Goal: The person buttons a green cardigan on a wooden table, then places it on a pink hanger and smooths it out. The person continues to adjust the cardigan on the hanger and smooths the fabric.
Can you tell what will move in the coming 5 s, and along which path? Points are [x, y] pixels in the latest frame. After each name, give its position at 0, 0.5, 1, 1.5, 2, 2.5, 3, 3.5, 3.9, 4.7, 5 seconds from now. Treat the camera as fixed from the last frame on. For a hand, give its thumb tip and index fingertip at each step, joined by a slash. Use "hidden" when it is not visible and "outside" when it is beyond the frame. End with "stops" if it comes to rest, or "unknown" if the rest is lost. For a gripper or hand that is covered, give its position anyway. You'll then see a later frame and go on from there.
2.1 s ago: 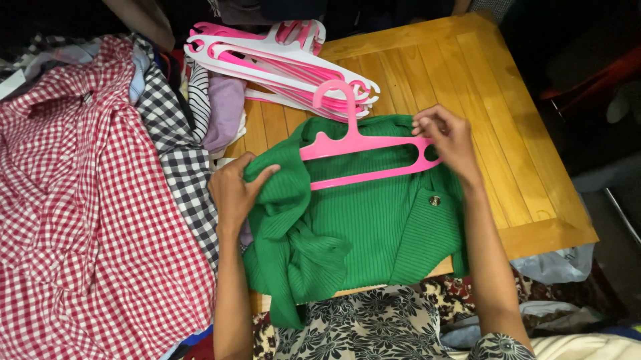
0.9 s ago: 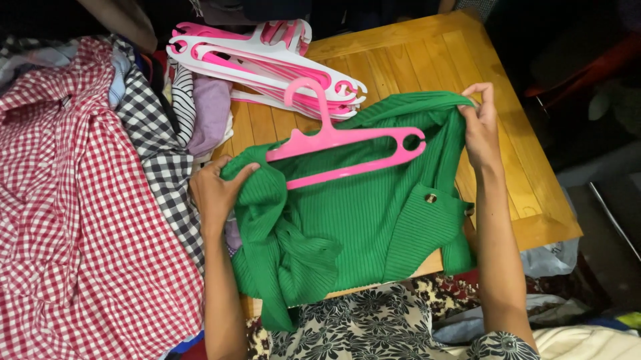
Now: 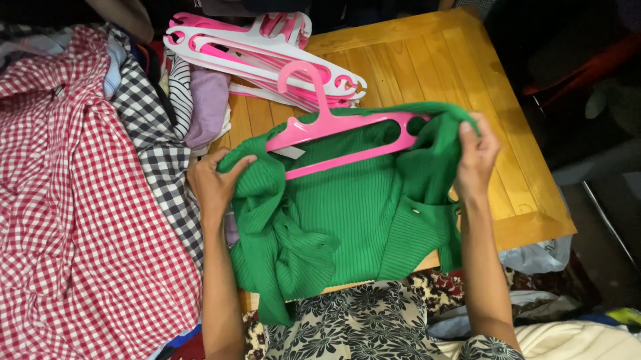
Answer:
green ribbed cardigan: [343, 202] [347, 200] [345, 199] [336, 197] [333, 194] [328, 160] [329, 158] [327, 164] stops
pink plastic hanger: [327, 124] [329, 126] [318, 115] [319, 106] [329, 108] [316, 52] [317, 59] [316, 69] stops
left hand: [253, 156]/[237, 165] [257, 159]/[236, 176] [248, 152]/[234, 170] [246, 148]/[232, 164] [243, 136]/[224, 144] [242, 74]/[222, 76] [250, 75]/[229, 72] [290, 191]/[284, 178] [309, 205]/[294, 195] [305, 207]/[295, 205] [299, 182]/[286, 174]
right hand: [465, 121]/[457, 118] [507, 94]/[492, 87] [488, 100]/[476, 93] [387, 156]/[375, 154] [425, 116]/[420, 109] [415, 60]/[427, 51] [408, 63]/[410, 62] [391, 157]/[393, 146] [399, 167]/[404, 158] [346, 191]/[340, 177] [346, 183]/[339, 173]

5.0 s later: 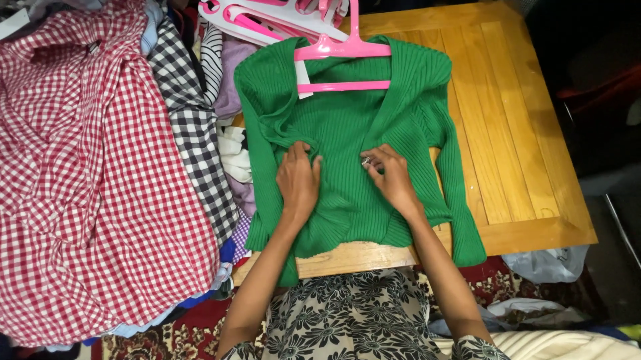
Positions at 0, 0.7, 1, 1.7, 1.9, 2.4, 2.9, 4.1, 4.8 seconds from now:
left hand: [319, 159]/[307, 150] [340, 169]/[333, 151] [339, 160]/[335, 149] [343, 151]/[342, 146] [339, 148]/[344, 144] [351, 156]/[347, 148] [349, 158]/[347, 145] [353, 154]/[346, 149] [359, 172]/[351, 164]
right hand: [366, 167]/[360, 155] [357, 147]/[359, 132] [355, 152]/[359, 136] [356, 154]/[359, 142] [356, 154]/[359, 143] [355, 154]/[354, 144] [350, 154]/[356, 150] [359, 151]/[364, 153] [353, 131]/[359, 132]

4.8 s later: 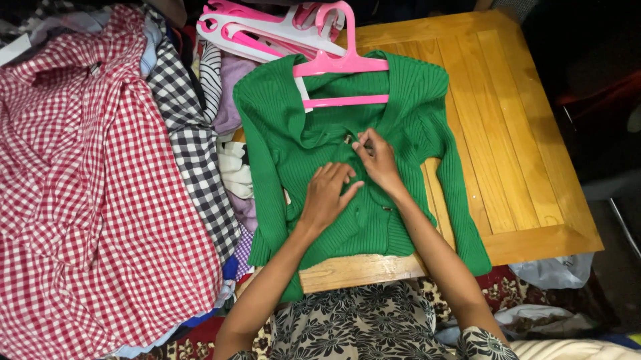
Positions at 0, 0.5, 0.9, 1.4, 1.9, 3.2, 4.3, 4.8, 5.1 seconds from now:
left hand: [361, 186]/[353, 178] [362, 193]/[340, 177] [355, 185]/[335, 174] [346, 184]/[344, 173] [351, 185]/[335, 165] [344, 160]/[340, 160] [350, 162]/[349, 160] [348, 166]/[349, 154] [347, 163]/[342, 159]
right hand: [354, 144]/[360, 144] [370, 184]/[370, 176] [367, 185]/[368, 181] [368, 177]/[360, 172] [363, 179]/[357, 167] [354, 161]/[355, 156] [351, 162]/[354, 153] [352, 169]/[349, 158] [352, 164]/[352, 149]

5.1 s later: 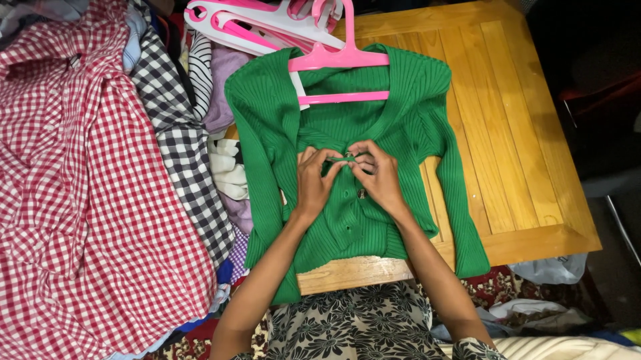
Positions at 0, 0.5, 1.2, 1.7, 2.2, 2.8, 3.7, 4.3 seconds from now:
left hand: [345, 164]/[340, 160] [350, 171]/[346, 166] [345, 179]/[304, 159] [310, 156]/[299, 149] [322, 153]/[314, 146] [337, 162]/[328, 151] [340, 164]/[336, 148] [342, 164]/[345, 155]
right hand: [350, 165]/[350, 149] [362, 153]/[362, 138] [370, 146]/[369, 138] [372, 143]/[375, 134] [360, 157]/[357, 156] [347, 162]/[349, 151] [349, 157]/[348, 155] [348, 155]/[350, 155]

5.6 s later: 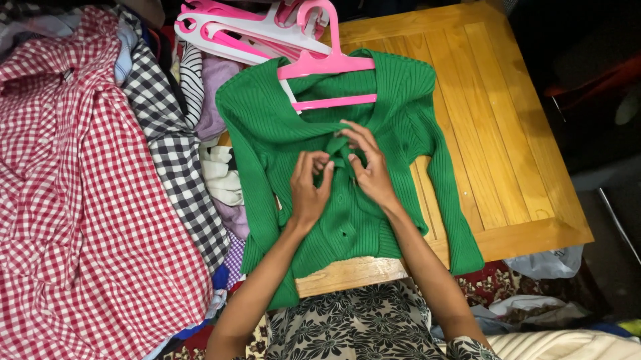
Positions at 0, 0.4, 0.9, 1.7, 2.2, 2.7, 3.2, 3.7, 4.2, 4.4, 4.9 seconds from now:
left hand: [330, 162]/[325, 157] [356, 183]/[343, 162] [328, 171]/[319, 161] [333, 171]/[329, 174] [335, 174]/[333, 169] [324, 167]/[333, 164] [339, 175]/[336, 161] [340, 177]/[338, 161] [345, 182]/[339, 167] [340, 180]/[336, 168] [340, 175]/[334, 166]
right hand: [351, 154]/[340, 130] [355, 160]/[343, 137] [356, 177]/[353, 167] [355, 169]/[354, 151] [348, 180]/[345, 166] [348, 176]/[350, 163] [348, 173]/[347, 164] [341, 175]/[343, 163] [342, 180]/[343, 168] [342, 175]/[346, 166] [342, 171]/[345, 164]

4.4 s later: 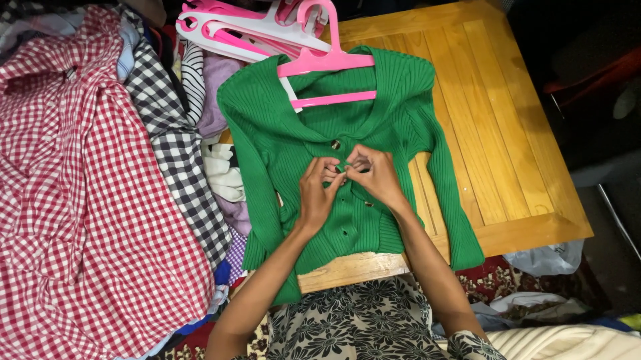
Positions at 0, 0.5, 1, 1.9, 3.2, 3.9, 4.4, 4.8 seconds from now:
left hand: [342, 176]/[338, 163] [342, 171]/[335, 162] [341, 167]/[336, 160] [369, 209]/[345, 203] [340, 194]/[337, 186] stops
right hand: [343, 171]/[348, 162] [343, 167]/[347, 160] [353, 159]/[355, 155] [352, 159]/[351, 153] [377, 187]/[376, 181] [347, 196]/[350, 188] [348, 194]/[348, 178] [343, 199]/[347, 184]

